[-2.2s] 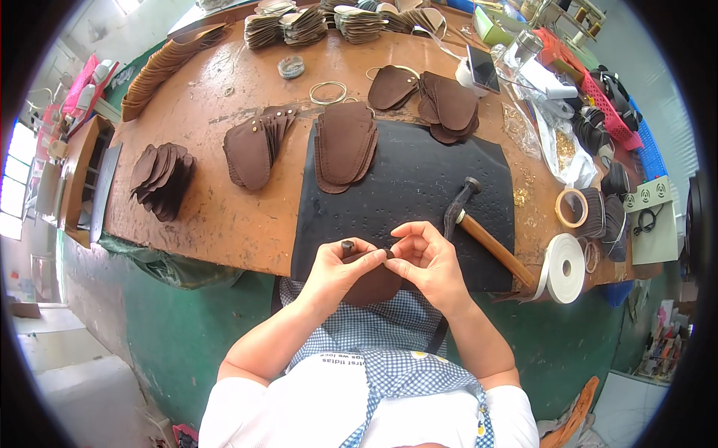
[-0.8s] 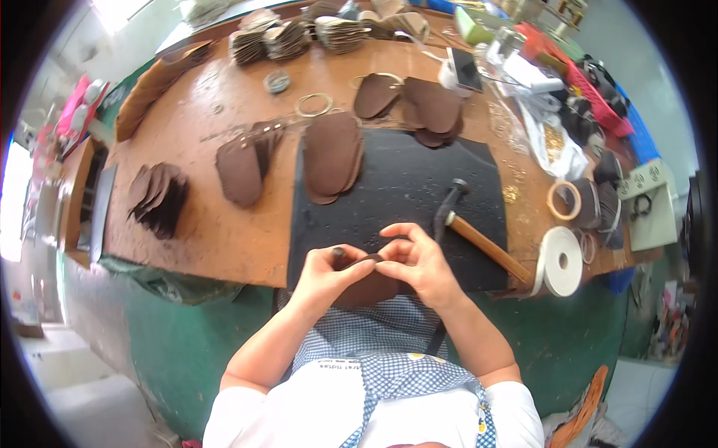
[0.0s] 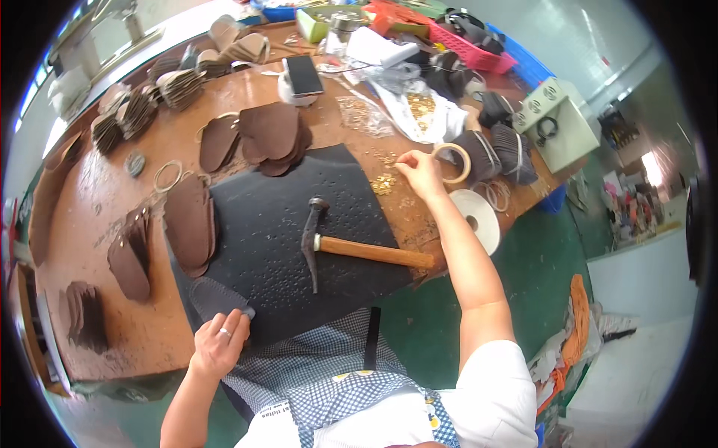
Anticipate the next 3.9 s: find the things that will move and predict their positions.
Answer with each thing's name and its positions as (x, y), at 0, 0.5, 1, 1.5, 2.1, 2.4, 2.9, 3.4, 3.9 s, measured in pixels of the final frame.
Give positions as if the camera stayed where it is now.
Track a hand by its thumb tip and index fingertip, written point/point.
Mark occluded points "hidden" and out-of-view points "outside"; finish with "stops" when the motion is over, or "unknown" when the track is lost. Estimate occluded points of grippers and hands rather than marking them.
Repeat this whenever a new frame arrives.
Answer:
brown leather piece: (220, 300) (230, 295) (233, 292) (233, 293) (231, 296) (227, 296) (225, 299) (245, 347) (249, 325)
metal rivet setting punch: hidden hidden hidden hidden hidden hidden hidden (203, 355) (211, 303)
small gold rivet: hidden hidden hidden hidden hidden hidden (253, 308) (246, 332) (245, 294)
left hand: (236, 330)/(242, 317) (255, 343)/(257, 312) (260, 345)/(259, 310) (261, 347)/(261, 316) (259, 348)/(261, 319) (251, 341)/(243, 322) (239, 343)/(235, 326) (216, 353)/(215, 348) (222, 302)/(214, 304)
right hand: (395, 164)/(400, 163) (392, 152)/(393, 152) (264, 299)/(260, 297) (265, 306)/(264, 303) (262, 304)/(264, 298) (263, 304)/(262, 293) (289, 299)/(279, 292) (283, 299)/(272, 287) (275, 308)/(265, 302)

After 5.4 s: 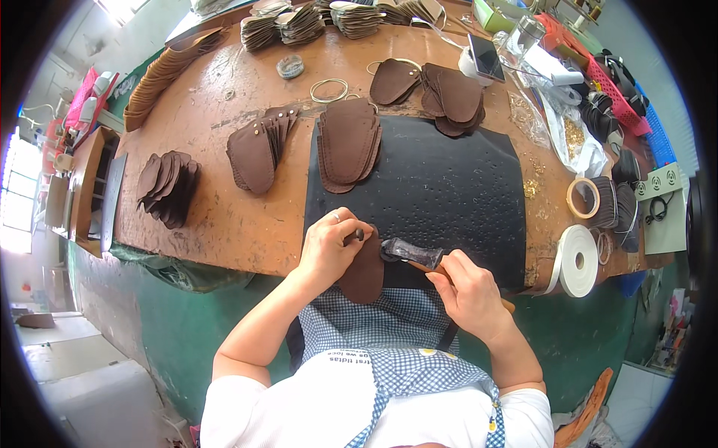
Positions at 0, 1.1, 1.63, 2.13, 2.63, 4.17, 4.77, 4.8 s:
wooden-handled hammer: (432, 263) (433, 262) (431, 261) (503, 237) (420, 231) (491, 235) stops
brown leather piece: (362, 272) (362, 265) (365, 271) (372, 270) (374, 271) (252, 158) stops
brown leather piece: (349, 141) (349, 141) (349, 141) (349, 141) (349, 141) (357, 140) (359, 163) (349, 173)
metal rivet setting punch: (356, 235) (333, 218) (357, 222) (373, 224) (373, 221) hidden (290, 141) (275, 153)
left hand: (363, 236)/(367, 228) (348, 223)/(350, 214) (369, 230)/(363, 222) (375, 233)/(367, 224) (376, 235)/(369, 227) (347, 131)/(339, 115) (323, 148)/(317, 142) (309, 158)/(306, 153)
right hand: (431, 275)/(441, 272) (430, 275)/(438, 265) (431, 274)/(440, 267) (464, 260)/(461, 228) (443, 261)/(442, 227) (471, 241)/(470, 230) (527, 197)/(529, 195) (527, 197)/(530, 195)

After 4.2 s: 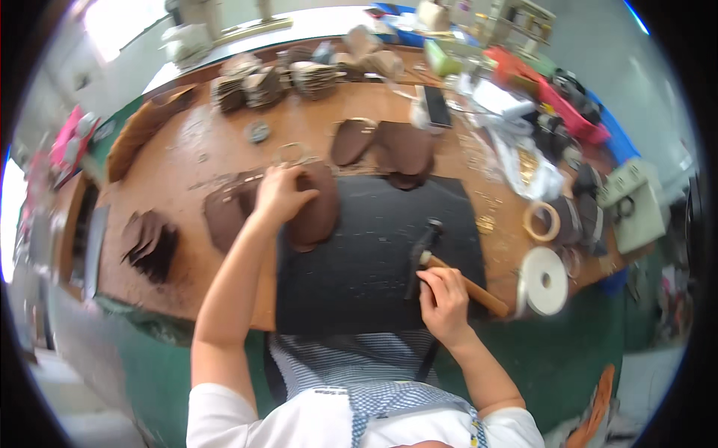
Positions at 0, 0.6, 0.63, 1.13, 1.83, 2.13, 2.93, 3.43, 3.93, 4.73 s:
brown leather piece: (315, 203) (313, 228) (304, 238) (335, 313) (341, 315) (343, 318) (344, 322) (348, 320) (345, 323) (343, 324)
metal rivet setting punch: hidden (255, 210) (242, 222) (309, 283) (319, 283) (324, 284) (323, 288) stops
left hand: (308, 193)/(300, 178) (284, 214)/(278, 209) (272, 225)/(269, 221) (329, 289)/(329, 285) (337, 288)/(340, 284) (341, 288)/(345, 285) (344, 295)/(345, 290) (349, 296)/(347, 289) (346, 297)/(341, 294) (344, 299)/(342, 298)
right hand: (430, 282)/(427, 273) (485, 231)/(487, 229) (485, 231)/(487, 229) (494, 228)/(496, 219) (368, 285)/(364, 278) (355, 293)/(351, 287) (352, 293)/(352, 286) (357, 293)/(356, 286) (354, 300)/(353, 290) (353, 301)/(351, 291)

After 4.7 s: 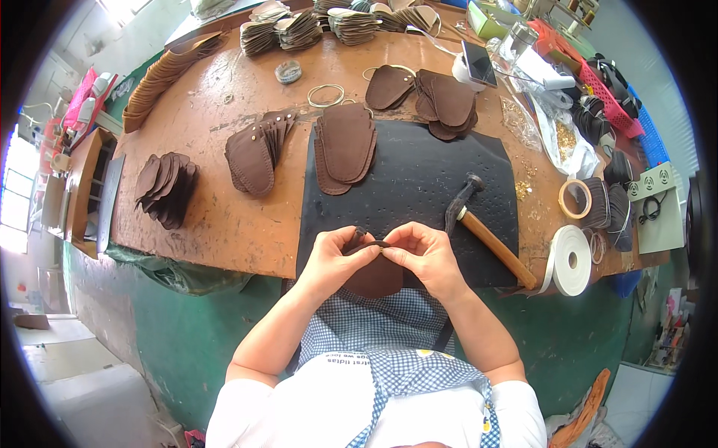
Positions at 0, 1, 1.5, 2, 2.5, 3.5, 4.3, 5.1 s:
brown leather piece: (375, 274) (375, 281) (373, 276) (385, 275) (380, 263) (344, 236) stops
left hand: (376, 248)/(373, 247) (377, 250)/(380, 246) (375, 248)/(377, 245) (388, 248)/(385, 243) (365, 235)/(367, 231) (355, 283)/(368, 264) (351, 299)/(368, 269) (351, 301)/(368, 271)
right hand: (385, 251)/(384, 241) (394, 255)/(389, 248) (392, 256)/(390, 239) (396, 251)/(400, 230) (423, 238)/(426, 214) (547, 168)/(549, 171) (375, 259)/(372, 256) (375, 261)/(376, 253)

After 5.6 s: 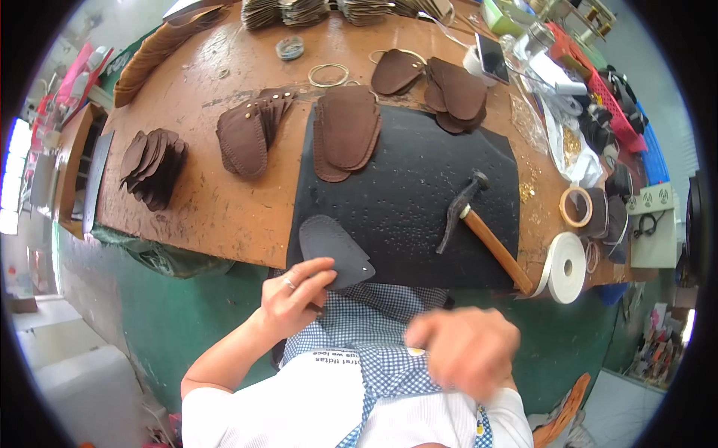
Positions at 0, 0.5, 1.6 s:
brown leather piece: (335, 251) (362, 237) (363, 242)
metal rivet setting punch: hidden (318, 223) (338, 190)
small gold rivet: (365, 269) (378, 211) (374, 210)
left hand: (314, 283)/(330, 273) (341, 221)/(339, 219) (355, 200)/(357, 191)
right hand: (445, 389)/(451, 381) outside (483, 242)/(491, 233)

